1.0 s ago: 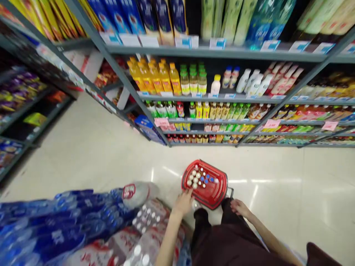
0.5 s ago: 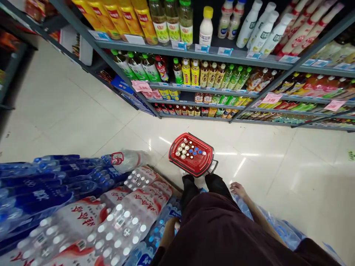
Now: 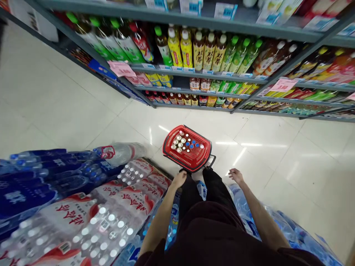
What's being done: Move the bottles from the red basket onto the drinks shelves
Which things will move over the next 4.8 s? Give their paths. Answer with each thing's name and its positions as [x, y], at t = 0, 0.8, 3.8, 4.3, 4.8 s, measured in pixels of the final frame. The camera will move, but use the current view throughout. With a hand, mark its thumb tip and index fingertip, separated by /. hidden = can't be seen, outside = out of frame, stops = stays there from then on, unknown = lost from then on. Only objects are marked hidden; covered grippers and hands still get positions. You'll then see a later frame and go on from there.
white soy milk bottle: [201, 146] [201, 146] [226, 237] [225, 236] [222, 225]
right hand: [227, 169]/[227, 172] [206, 162]/[203, 161] [241, 242]/[232, 235] [241, 248]/[229, 240] [222, 233]/[223, 227]

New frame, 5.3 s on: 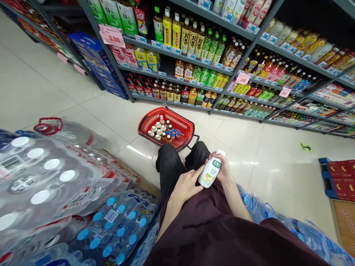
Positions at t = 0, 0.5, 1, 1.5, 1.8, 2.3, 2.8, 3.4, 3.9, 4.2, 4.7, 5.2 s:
white soy milk bottle: [211, 169] [212, 169] [212, 168] [215, 167] [217, 165] [218, 165] [218, 165] [213, 163] [213, 164] [215, 167] [212, 166] [215, 169]
left hand: [200, 183]/[204, 166] [201, 181]/[204, 167] [200, 181]/[206, 167] [202, 178]/[206, 166] [206, 179]/[208, 166] [204, 175]/[208, 173] [204, 176]/[208, 175] [205, 176]/[208, 165] [207, 180]/[202, 164] [206, 181]/[205, 165] [207, 181]/[203, 161] [209, 185]/[208, 167]
right hand: [213, 155]/[214, 156] [214, 155]/[215, 157] [215, 154]/[216, 155] [219, 153]/[220, 153] [223, 151]/[223, 152] [224, 151]/[223, 152] [223, 151]/[223, 152] [221, 148]/[222, 151] [224, 148]/[221, 150] [226, 150]/[225, 154] [218, 149]/[219, 153] [227, 152]/[223, 155]

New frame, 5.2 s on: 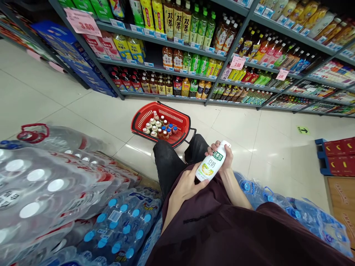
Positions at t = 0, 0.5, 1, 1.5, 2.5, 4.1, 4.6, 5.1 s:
white soy milk bottle: [212, 163] [209, 163] [208, 162] [206, 168] [202, 161] hidden hidden [181, 112]
left hand: [208, 179]/[205, 161] [208, 179]/[203, 159] [206, 179]/[201, 157] [194, 181]/[209, 169] [198, 171]/[196, 156] unknown
right hand: [223, 145]/[219, 148] [217, 144]/[215, 149] [223, 139]/[212, 147] [231, 140]/[212, 148] [204, 143]/[207, 146] unknown

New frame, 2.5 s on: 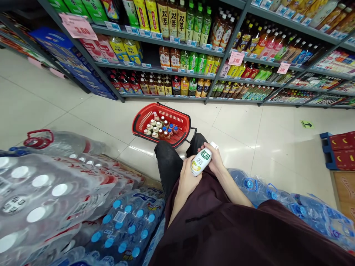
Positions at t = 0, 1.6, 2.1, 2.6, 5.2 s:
white soy milk bottle: [202, 160] hidden hidden [179, 120] outside

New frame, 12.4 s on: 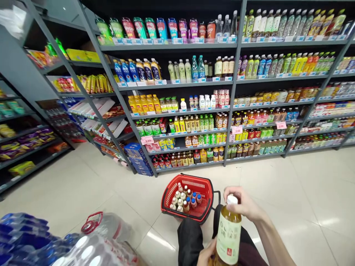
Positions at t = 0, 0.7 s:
left hand: outside/[219, 232] outside/[216, 223]
right hand: [225, 210]/[226, 205] [223, 191]/[216, 193]

